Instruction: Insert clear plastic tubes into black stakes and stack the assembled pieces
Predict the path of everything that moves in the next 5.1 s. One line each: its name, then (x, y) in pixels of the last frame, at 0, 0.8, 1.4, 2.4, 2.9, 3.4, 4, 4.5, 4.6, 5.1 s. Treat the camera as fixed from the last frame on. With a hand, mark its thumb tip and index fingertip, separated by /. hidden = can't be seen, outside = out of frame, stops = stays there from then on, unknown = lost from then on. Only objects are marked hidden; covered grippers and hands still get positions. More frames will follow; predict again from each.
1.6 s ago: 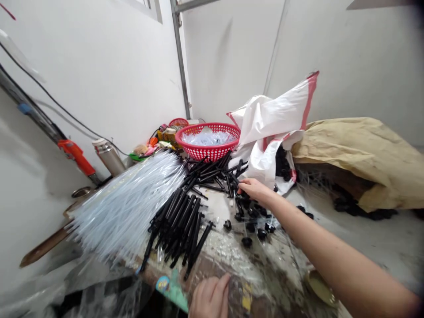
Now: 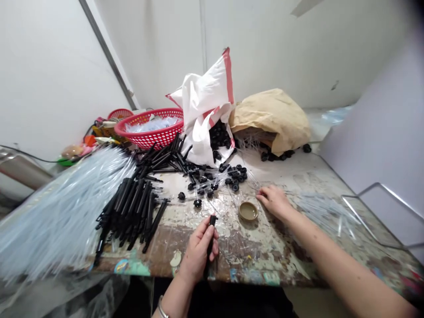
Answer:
clear plastic tube: hidden hidden (290, 192) (270, 195) (252, 209) (242, 215) (225, 220) (224, 223) stops
left hand: (214, 227)/(214, 216) (211, 229)/(212, 219) (208, 225)/(210, 216) (210, 228)/(213, 220) (210, 229)/(214, 219) (209, 230)/(213, 218) (207, 230)/(212, 220) (206, 231)/(211, 219) (208, 231)/(213, 220) (209, 231)/(217, 225)
right hand: (258, 196)/(257, 197) (262, 203)/(257, 203) (295, 195)/(288, 196) (278, 199)/(271, 198) (255, 207)/(255, 214) (242, 215)/(239, 216) (224, 223)/(220, 224) (220, 226)/(218, 232) stops

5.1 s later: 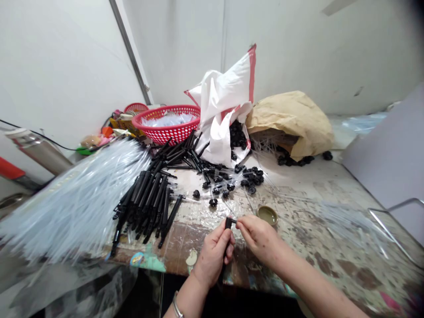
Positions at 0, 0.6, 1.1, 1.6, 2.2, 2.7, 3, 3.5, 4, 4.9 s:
black plastic stake: (225, 246) (180, 208) (180, 222) stops
black plastic stake: hidden hidden hidden hidden (215, 188) (215, 188) (213, 180) (248, 145) (225, 243) (224, 240)
clear plastic tube: (241, 223) (196, 187) (203, 209) (203, 209) (203, 209) (203, 209) (203, 209) (203, 209) hidden hidden
left hand: (231, 230)/(237, 225) (221, 226)/(224, 220) (217, 225)/(222, 219) (218, 225)/(223, 221) (221, 225)/(223, 218) (221, 225)/(224, 218) (220, 226)/(223, 218) (222, 224)/(223, 217) (223, 223)/(224, 214) (231, 222)/(229, 215)
right hand: (239, 224)/(238, 234) (196, 187)/(193, 195) (200, 180)/(204, 178) unknown

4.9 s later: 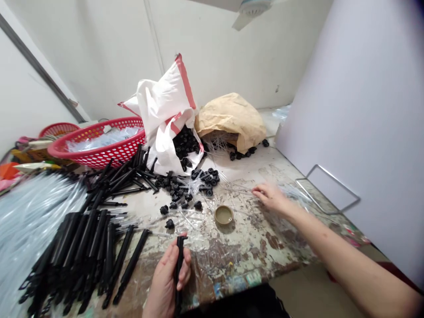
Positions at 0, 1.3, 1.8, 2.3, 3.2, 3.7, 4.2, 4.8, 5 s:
black plastic stake: (178, 270) hidden (181, 257) (183, 270) (179, 274) (180, 277) stops
clear plastic tube: hidden (279, 208) (281, 206) (231, 213) (200, 241) (199, 242) stops
right hand: (257, 191)/(255, 192) (284, 211)/(284, 207) (284, 205)/(284, 207) (235, 212)/(232, 215) (202, 240)/(203, 244) (201, 245)/(203, 245) (198, 247)/(194, 250) (198, 246)/(197, 254) (197, 246)/(198, 257)

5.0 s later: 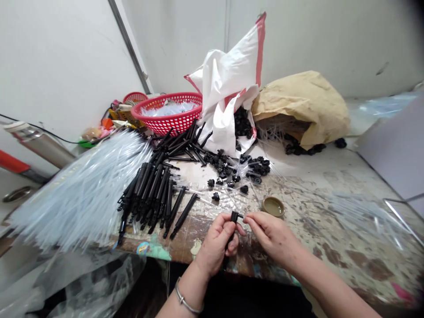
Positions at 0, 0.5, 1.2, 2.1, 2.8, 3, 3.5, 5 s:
black plastic stake: (229, 238) (227, 236) (170, 199) stops
black plastic stake: hidden hidden hidden hidden (263, 222) (246, 223) (239, 221) (237, 232)
clear plastic tube: (247, 219) (247, 216) (191, 192) hidden hidden hidden hidden hidden
clear plastic tube: hidden hidden hidden hidden hidden hidden (332, 200) (264, 210)
left hand: (234, 222)/(236, 223) (233, 221)/(235, 222) (173, 191)/(168, 186) (208, 211)/(214, 208) (243, 233)/(239, 210) (249, 226)/(247, 214) (246, 213)/(235, 203) (241, 220)/(242, 211)
right hand: (248, 220)/(245, 230) (244, 216)/(246, 229) (260, 238)/(253, 239) unknown

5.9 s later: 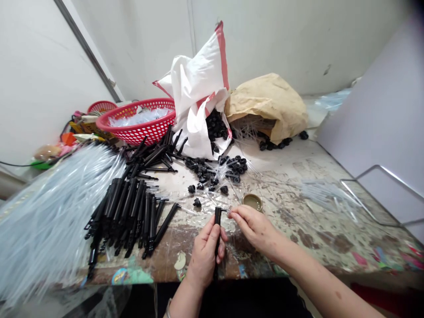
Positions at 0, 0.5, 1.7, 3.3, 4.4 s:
black plastic stake: (216, 237) (217, 237) (99, 206) (71, 236) (71, 236)
black plastic stake: hidden hidden hidden (155, 173) (203, 239)
clear plastic tube: (233, 212) (233, 212) (130, 185) hidden hidden
left hand: (218, 226)/(222, 219) (221, 226)/(227, 219) (110, 191)/(107, 185) (178, 224)/(179, 212) (199, 225)/(198, 213)
right hand: (233, 213)/(231, 221) (232, 213)/(230, 223) (220, 249)/(213, 249) (164, 183)/(163, 183) (229, 232)/(229, 246)

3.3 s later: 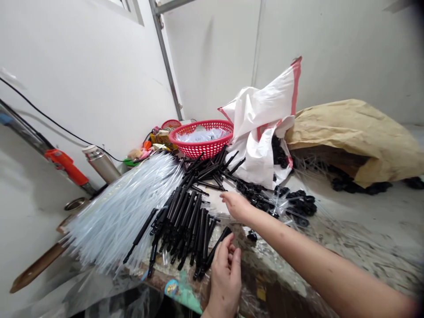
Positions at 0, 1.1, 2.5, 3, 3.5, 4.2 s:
black plastic stake: (213, 187) (262, 281) (262, 282) (263, 282) (258, 277) (258, 267)
clear plastic tube: hidden hidden (375, 260) (368, 272) (389, 271) outside
left hand: (236, 251)/(236, 236) (268, 265)/(258, 245) (279, 268)/(273, 256) (276, 266)/(272, 255) (276, 263)/(259, 237) (289, 264)/(262, 234)
right hand: (221, 199)/(218, 199) (318, 296)/(315, 314) (389, 266)/(368, 257) (387, 281)/(366, 277) (399, 279)/(376, 269) outside

